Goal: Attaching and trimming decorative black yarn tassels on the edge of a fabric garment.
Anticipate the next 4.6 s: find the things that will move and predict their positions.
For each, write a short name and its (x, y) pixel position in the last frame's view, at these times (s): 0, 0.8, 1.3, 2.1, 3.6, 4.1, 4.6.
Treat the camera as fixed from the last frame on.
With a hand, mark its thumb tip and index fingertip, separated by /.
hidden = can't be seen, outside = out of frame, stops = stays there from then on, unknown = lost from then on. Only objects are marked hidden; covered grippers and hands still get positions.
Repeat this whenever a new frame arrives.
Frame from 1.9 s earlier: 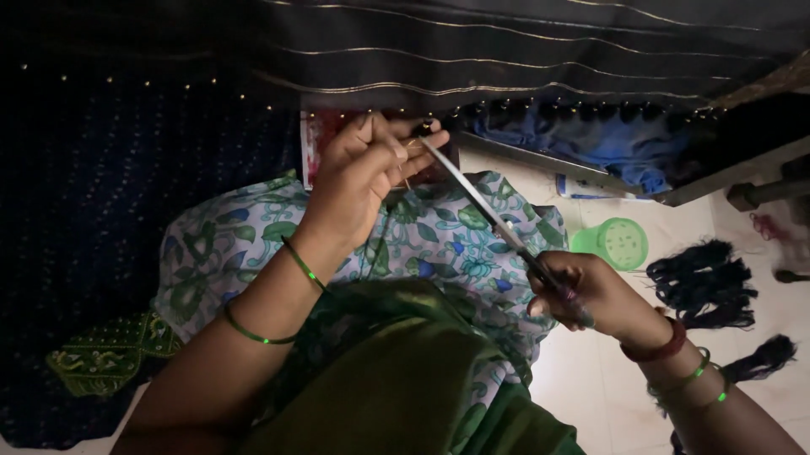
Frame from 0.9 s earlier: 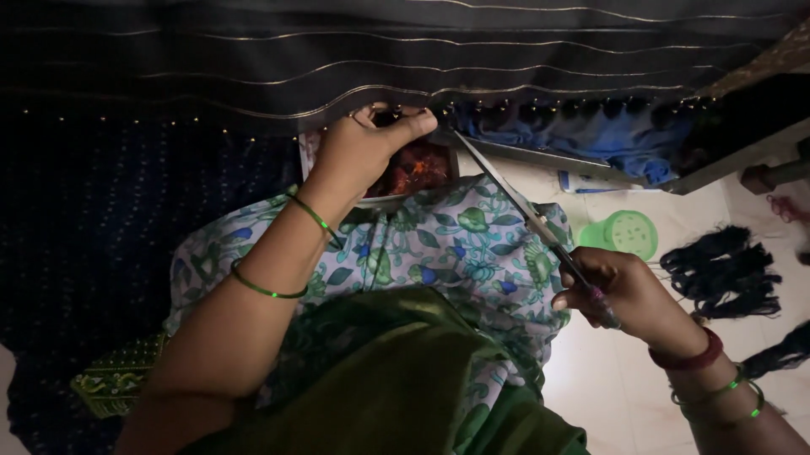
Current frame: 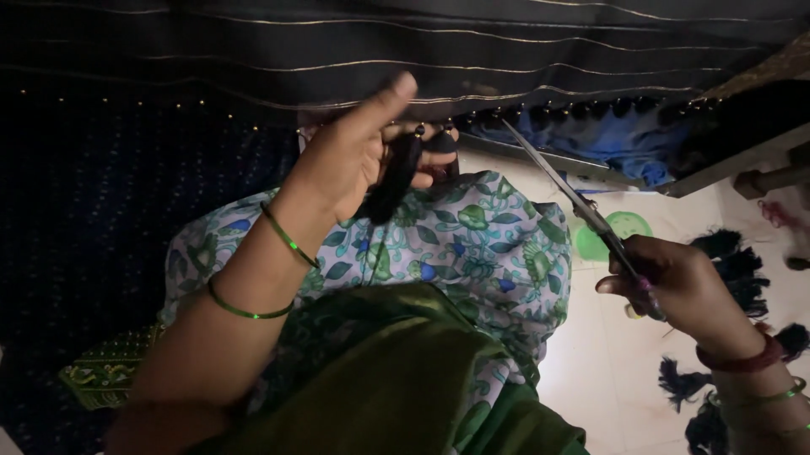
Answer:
black-handled metal scissors: (586, 212) (544, 183) (508, 158) (492, 272) (477, 287) stops
black saree with gold stripes: (430, 53) (428, 43) (419, 46) (405, 63) (405, 63) (424, 49) (407, 52)
black yarn tassel: (396, 174) (412, 161) (406, 162) (312, 271) hidden hidden hidden
black yarn bundle with needle: hidden hidden hidden hidden (527, 186) (525, 198) (498, 202)
left hand: (403, 82)/(437, 110) (418, 142)/(426, 142) (411, 143)/(424, 146) (300, 253)/(318, 259) (392, 229)/(395, 224) (437, 133)/(445, 132) (392, 115)/(393, 106)
right hand: (602, 286)/(615, 278) (562, 255)/(586, 221) (531, 235)/(574, 200) (494, 254)/(480, 244) (638, 140)/(637, 129) (570, 160)/(580, 159) (517, 169)/(525, 165)

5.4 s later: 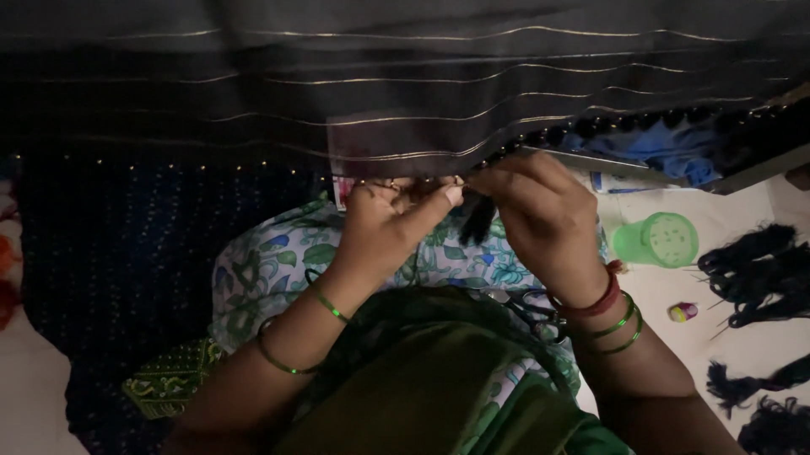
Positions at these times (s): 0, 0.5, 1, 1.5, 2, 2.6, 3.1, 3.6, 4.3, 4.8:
black saree with gold stripes: (430, 86) (425, 91) (426, 91) (427, 89) (430, 76) (435, 49) (429, 60) (424, 60) (429, 71) (435, 60)
black yarn bundle with needle: (478, 217) (472, 198) (475, 198) (466, 213) (456, 229) (448, 199) (536, 122) (529, 118) (432, 214) (442, 195)
left hand: (452, 197)/(454, 185) (452, 205)/(454, 192) (452, 203)/(455, 195) (456, 209)/(456, 194) (470, 180)/(495, 185) (457, 151)/(473, 160) (456, 170)/(468, 195) (447, 170)/(466, 175) (435, 186)/(454, 192) (434, 182)/(435, 169)
right hand: (491, 191)/(477, 175) (497, 186)/(478, 170) (497, 183)/(480, 171) (456, 202)/(452, 189) (502, 198)/(511, 187) (526, 150)/(533, 153) (697, 33)/(703, 54) (713, 67)/(717, 71) (469, 266)/(451, 255) (457, 150)/(449, 169)

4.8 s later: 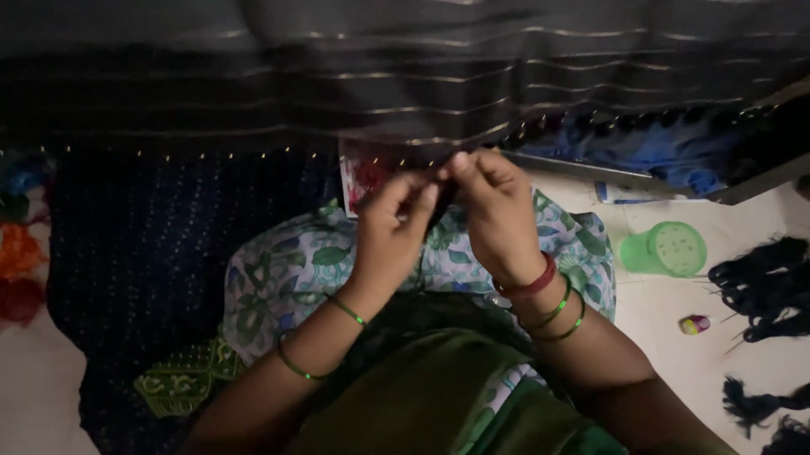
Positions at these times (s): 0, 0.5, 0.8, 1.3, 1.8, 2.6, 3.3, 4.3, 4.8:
black-handled metal scissors: (515, 319) (515, 319) (464, 292) (469, 294) (533, 271) stops
pink plastic comb: hidden hidden hidden hidden hidden (448, 270) (527, 210) (515, 178) (502, 199)
black saree with gold stripes: (437, 78) (485, 140) hidden hidden hidden (456, 109) (438, 82) stops
black yarn bundle with needle: (440, 202) (427, 209) (423, 191) (418, 206) (417, 191) (424, 199) (435, 188) (431, 219) (433, 184)
left hand: (433, 190)/(434, 178) (442, 164)/(454, 162) (436, 157)/(446, 158) (437, 153)/(448, 152) (435, 149)/(444, 154) (440, 156)/(455, 160) (445, 158)/(455, 168) (441, 158)/(440, 174) (440, 156)/(441, 167)
right hand: (455, 159)/(447, 178) (475, 202)/(472, 184) (481, 293)/(473, 287) (490, 301)/(478, 285) (469, 306)/(452, 293) (518, 241)/(502, 217) (528, 209)/(499, 199) (523, 183)/(503, 171) (527, 200)/(483, 178)

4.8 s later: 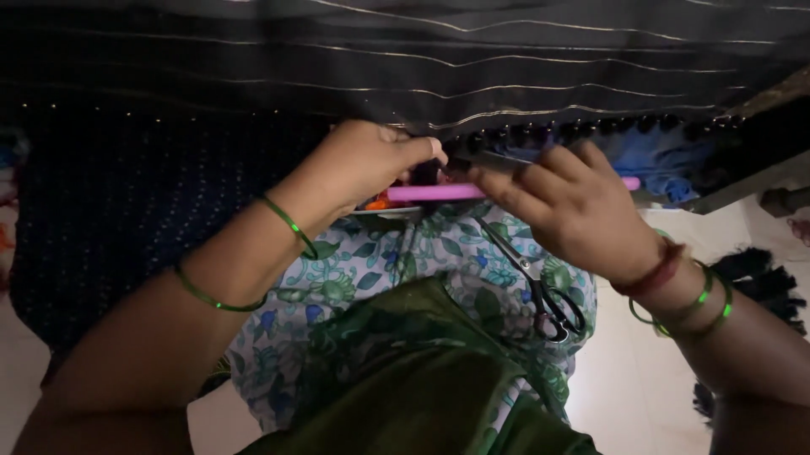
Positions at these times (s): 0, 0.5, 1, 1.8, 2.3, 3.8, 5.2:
pink plastic comb: (500, 190) (430, 290) (437, 299) (437, 299) (437, 299) (437, 299) (499, 206)
black saree with gold stripes: (437, 70) (438, 68) (444, 82) (437, 82) (437, 82) hidden (424, 91)
black yarn bundle with needle: (427, 176) (427, 179) (434, 197) (462, 206) (442, 212) (446, 180) (430, 189)
left hand: (435, 148)/(435, 160) (434, 183)/(439, 182) (435, 184)/(426, 169) (432, 187)/(447, 175) (433, 186)/(444, 179) (457, 158)/(471, 162) (447, 163)/(455, 176)
right hand: (519, 196)/(478, 172) (457, 293)/(448, 279) (467, 180)/(447, 199) (479, 219)/(460, 233) (437, 243)/(438, 252) (455, 287)/(447, 282) (523, 208)/(501, 194)

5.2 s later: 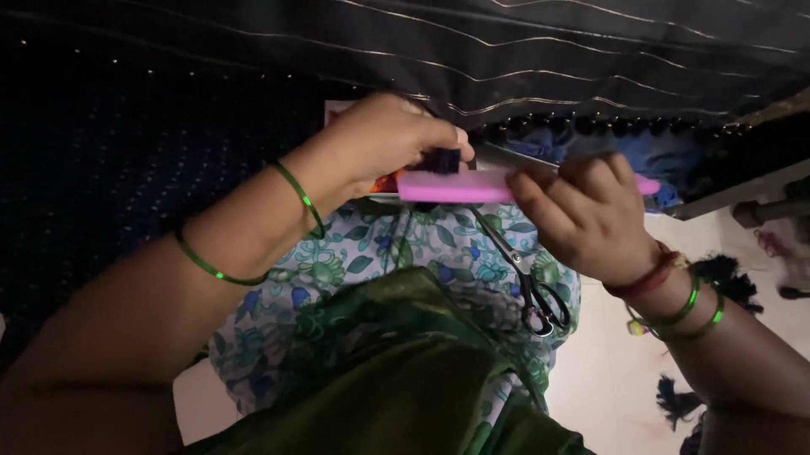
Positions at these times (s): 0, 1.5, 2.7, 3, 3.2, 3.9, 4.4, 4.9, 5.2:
pink plastic comb: (506, 187) (443, 282) stops
black saree with gold stripes: (443, 57) (440, 50) (500, 29) (511, 31) (516, 27) (475, 7) (439, 24) (423, 35) (405, 37)
black yarn bundle with needle: (438, 163) (442, 174) (449, 174) (446, 177) (456, 177) (452, 174) (456, 163) (448, 157) (453, 149)
left hand: (459, 137)/(464, 152) (450, 170)/(448, 168) (457, 153)/(464, 156) (461, 154)/(463, 155) (458, 150)/(462, 149) (460, 151)/(469, 156) (442, 129)/(461, 138) (446, 128)/(460, 135) (438, 119)/(460, 120)
right hand: (531, 191)/(511, 174) (473, 156)/(468, 157) (554, 168)/(556, 162) outside outside (485, 182)/(481, 169) (543, 202)/(539, 205) (537, 165)/(527, 164) (465, 180)/(459, 180)

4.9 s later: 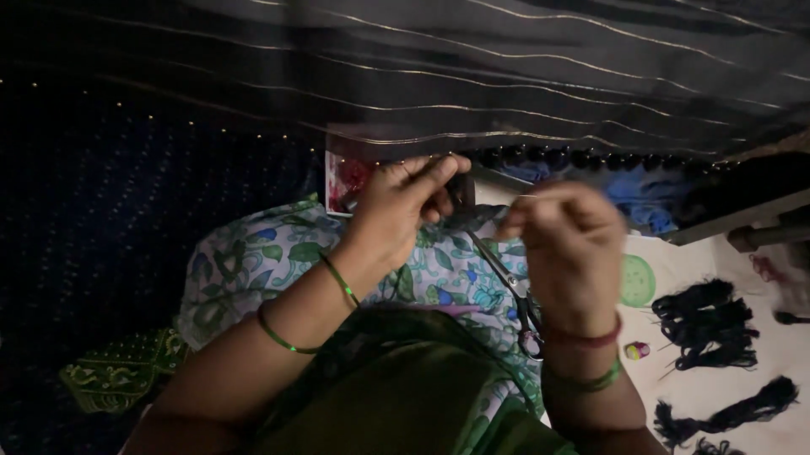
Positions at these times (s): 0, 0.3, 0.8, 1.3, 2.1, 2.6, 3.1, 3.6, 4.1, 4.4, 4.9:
black saree with gold stripes: (430, 78) (414, 82) (420, 83) (420, 87) (420, 91) (417, 90) (428, 95) (441, 79) (426, 45) (422, 50) (433, 69)
black yarn bundle with needle: (453, 192) (459, 187) (451, 184) (454, 207) (451, 191) (441, 188) (440, 208) (440, 227) (407, 180) (423, 186) (445, 182)
left hand: (451, 166)/(465, 171) (445, 159)/(465, 158) (437, 155)/(457, 163) (456, 180)/(469, 184) (441, 162)/(456, 172) (433, 155)/(450, 166) (439, 163)/(451, 169) (466, 201)/(467, 200) (439, 167)/(442, 153) (439, 172)/(435, 161) (438, 180)/(447, 167)
right hand: (541, 208)/(531, 208) (470, 216)/(464, 216) (642, 247)/(638, 264) (502, 248)/(497, 231) (477, 276)/(474, 230) (489, 305)/(486, 282) (525, 291)/(522, 256) (494, 172)/(488, 163) (447, 128)/(436, 128) (445, 138)/(430, 125) (482, 195)/(477, 177)

